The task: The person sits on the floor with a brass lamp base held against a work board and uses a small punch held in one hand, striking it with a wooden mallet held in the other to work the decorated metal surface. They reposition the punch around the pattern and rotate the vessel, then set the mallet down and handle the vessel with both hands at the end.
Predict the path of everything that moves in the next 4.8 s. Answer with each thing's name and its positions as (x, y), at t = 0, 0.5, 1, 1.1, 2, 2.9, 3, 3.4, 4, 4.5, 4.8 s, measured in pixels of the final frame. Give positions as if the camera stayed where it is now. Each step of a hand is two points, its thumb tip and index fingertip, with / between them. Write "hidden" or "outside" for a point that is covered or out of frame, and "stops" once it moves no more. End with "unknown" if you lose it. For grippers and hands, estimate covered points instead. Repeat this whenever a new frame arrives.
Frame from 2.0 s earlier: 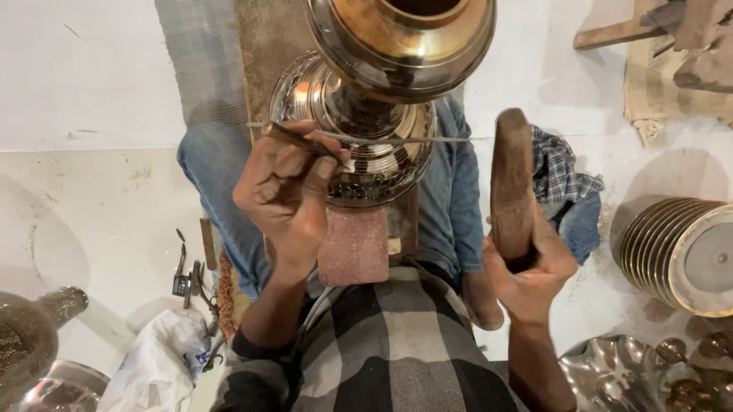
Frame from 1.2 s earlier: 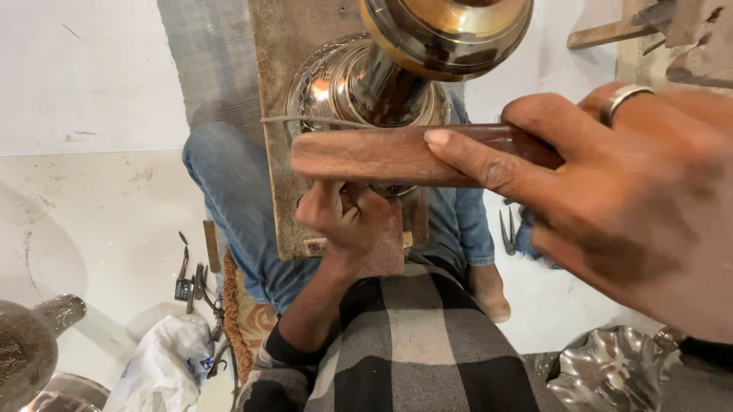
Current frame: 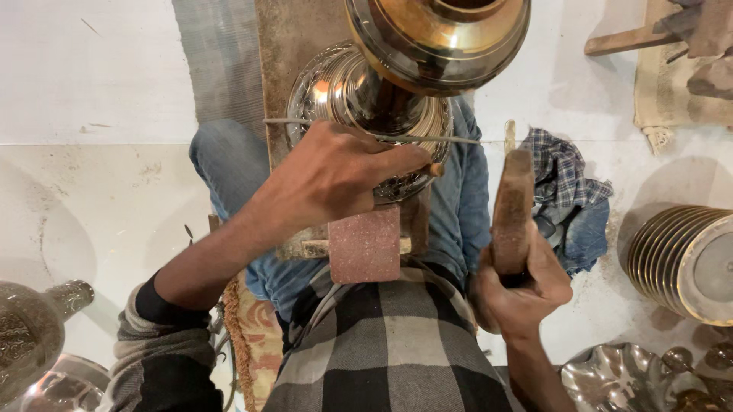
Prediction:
wooden mallet stick: (513, 215) (422, 124) (357, 131) (361, 121) (321, 99) (194, 61) (195, 51) (148, 22) (326, 113) (274, 130) (315, 147)
small metal punch: (433, 169) (344, 136) hidden hidden hidden (166, 47) (158, 42) (122, 20) hidden hidden hidden
brass lamp base: (392, 94) (392, 94) (375, 73) (376, 66) (310, 47) (110, 0) (110, 0) (110, 0) (325, 56) (291, 60) (267, 52)
left hand: (373, 157)/(423, 151) (343, 151)/(350, 117) (335, 169)/(333, 146) (333, 174)/(336, 150) (282, 125)/(285, 108) (147, 43)/(158, 40) (142, 37)/(153, 34) (121, 39)/(113, 14) (306, 154)/(305, 133) (312, 169)/(312, 151) (316, 165)/(316, 156)
right hand: (492, 247)/(518, 216) (502, 173)/(475, 110) (463, 175)/(399, 108) (469, 173)/(400, 105) (404, 122)/(316, 60) (198, 75)/(191, 57) (192, 66)/(184, 50) (174, 46)/(141, 16) (450, 178)/(357, 97) (402, 167)/(297, 109) (421, 183)/(332, 122)

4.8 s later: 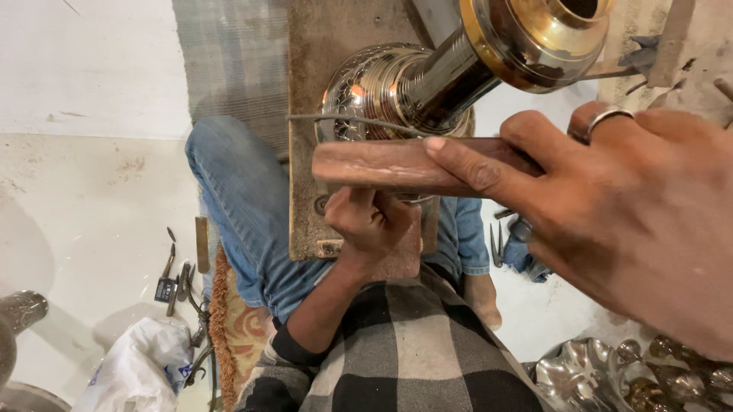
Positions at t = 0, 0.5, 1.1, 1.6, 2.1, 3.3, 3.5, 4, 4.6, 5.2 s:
wooden mallet stick: (421, 166) (376, 127) (500, 138) (488, 210) (533, 226) (654, 137) (513, 191) (536, 234) (508, 242) (494, 258)
small metal punch: hidden hidden (401, 136) (448, 156) (453, 175) (360, 114) (460, 144) (458, 191) (454, 207) (443, 211)
left hand: (382, 181)/(383, 173) (362, 164)/(365, 141) (386, 146)/(401, 121) (414, 158)/(448, 146) (414, 161)/(455, 162) (376, 131)/(377, 105) (424, 158)/(457, 144) (420, 171)/(454, 182) (419, 180)/(452, 194) (415, 177)/(438, 201)
right hand: (533, 206)/(453, 143) (531, 187)/(441, 119) (572, 211)/(552, 127) (471, 258)/(501, 216) (488, 242)/(513, 223) (557, 164)/(598, 108) (464, 219)/(465, 214) (469, 242)/(482, 241) (461, 239)/(477, 240) (452, 242)/(464, 243)

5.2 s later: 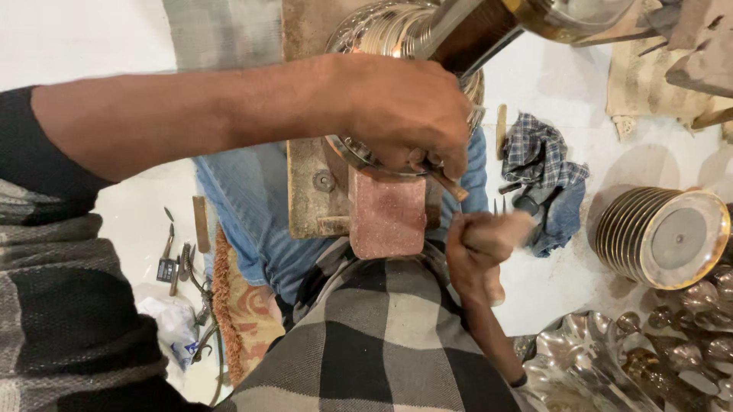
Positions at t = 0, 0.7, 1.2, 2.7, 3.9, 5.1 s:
wooden mallet stick: (498, 232) (484, 233) (486, 212) (558, 90) (494, 198) (512, 180)
small metal punch: (448, 184) (444, 179) (448, 177) (349, 89) (452, 171) (430, 158)
left hand: (419, 149)/(443, 174) (407, 150)/(433, 168) (409, 150)/(444, 169) (363, 120)/(370, 85) (411, 140)/(452, 160) (386, 124)/(428, 147)
right hand: (455, 217)/(468, 218) (464, 211)/(474, 217) (474, 211)/(492, 219) (538, 169)/(554, 156) (479, 209)/(492, 209) (511, 205)/(523, 194)

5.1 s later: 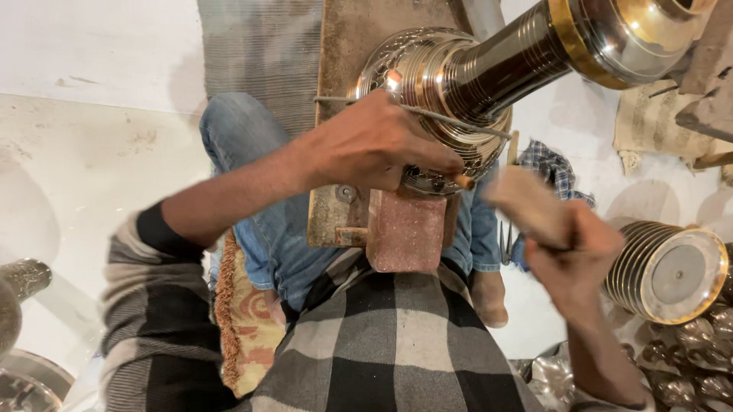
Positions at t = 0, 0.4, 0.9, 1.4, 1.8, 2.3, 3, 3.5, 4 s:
wooden mallet stick: (530, 206) (526, 153) (512, 142) (561, 194) (513, 206) (491, 237) (606, 280) (488, 167) (508, 162)
small metal punch: (459, 180) (427, 147) (424, 139) (456, 157) (459, 177) (455, 210) (443, 202) (435, 182) (426, 160)
left hand: (419, 145)/(459, 170) (399, 154)/(428, 136) (398, 136)/(424, 138) (431, 152)/(463, 146) (430, 160)/(467, 166) (438, 202)/(451, 202) (413, 161)/(449, 184) (385, 155)/(409, 153) (401, 148)/(431, 145)
right hand: (527, 230)/(540, 220) (581, 211)/(594, 174) (546, 216)/(543, 192) (539, 214)/(546, 209) (526, 233)/(547, 224) (489, 229)/(509, 235) (526, 213)/(542, 226) (548, 213)/(566, 184) (499, 211)/(510, 190)

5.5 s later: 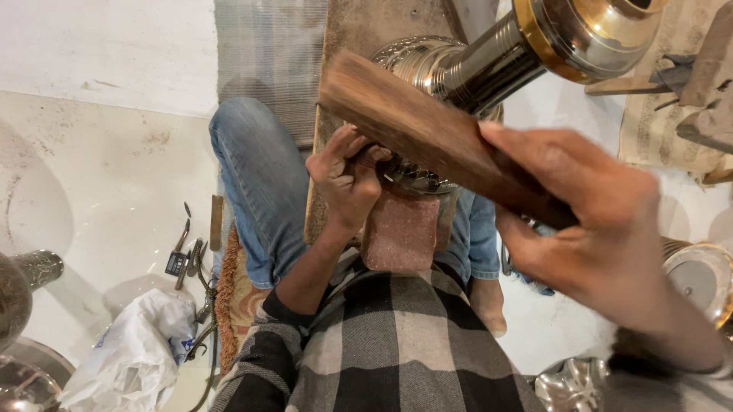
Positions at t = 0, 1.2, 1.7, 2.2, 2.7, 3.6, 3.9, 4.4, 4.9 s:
wooden mallet stick: (441, 140) (495, 218) (514, 208) (495, 99) (527, 160) (526, 220) (520, 183) (485, 111) (479, 96)
small metal punch: hidden (432, 176) (405, 98) (421, 122) (431, 133) (449, 120) (441, 113) (424, 124) (414, 125)
brass lamp base: (470, 78) (465, 86) (478, 86) (499, 134) (493, 80) stops
left hand: (375, 141)/(371, 120) (397, 155)/(432, 163) (410, 124)/(422, 92) (402, 128)/(419, 99) (407, 135)/(448, 116) (429, 116)/(468, 116) (403, 125)/(444, 97) (403, 122)/(430, 106) (392, 141)/(408, 108)
right hand: (499, 204)/(489, 126) (501, 244)/(524, 224) (461, 235)/(477, 220) (575, 178)/(563, 109) (583, 230)/(584, 159) (502, 256)/(528, 228) (511, 232)/(535, 194) (590, 193)/(565, 105) (573, 189)/(530, 107)

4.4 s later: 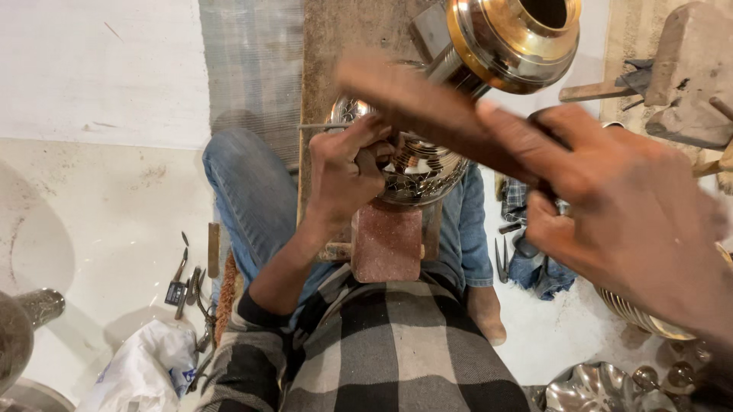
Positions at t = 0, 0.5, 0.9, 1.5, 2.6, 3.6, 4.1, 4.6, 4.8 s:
wooden mallet stick: (441, 117) (433, 104) (470, 156) (523, 212) (455, 121) (534, 214) (494, 211) (497, 158) (477, 148)
small metal punch: (393, 135) (385, 136) (399, 140) (429, 151) (398, 132) (428, 163) (422, 150) (411, 149) (398, 149)
left hand: (373, 134)/(396, 117) (366, 154)/(377, 121) (384, 145)/(402, 129) (384, 136)/(432, 139) (376, 138)/(398, 117) (393, 154)/(435, 150) (381, 144)/(423, 140) (376, 146)/(412, 138) (368, 152)/(396, 128)
right hand: (547, 186)/(508, 105) (530, 183)/(479, 110) (503, 222)/(502, 155) (485, 248)/(511, 218) (520, 195)/(498, 113) (506, 244)/(524, 224) (499, 250)/(520, 215) (533, 215)/(547, 156) (544, 218)/(526, 149)

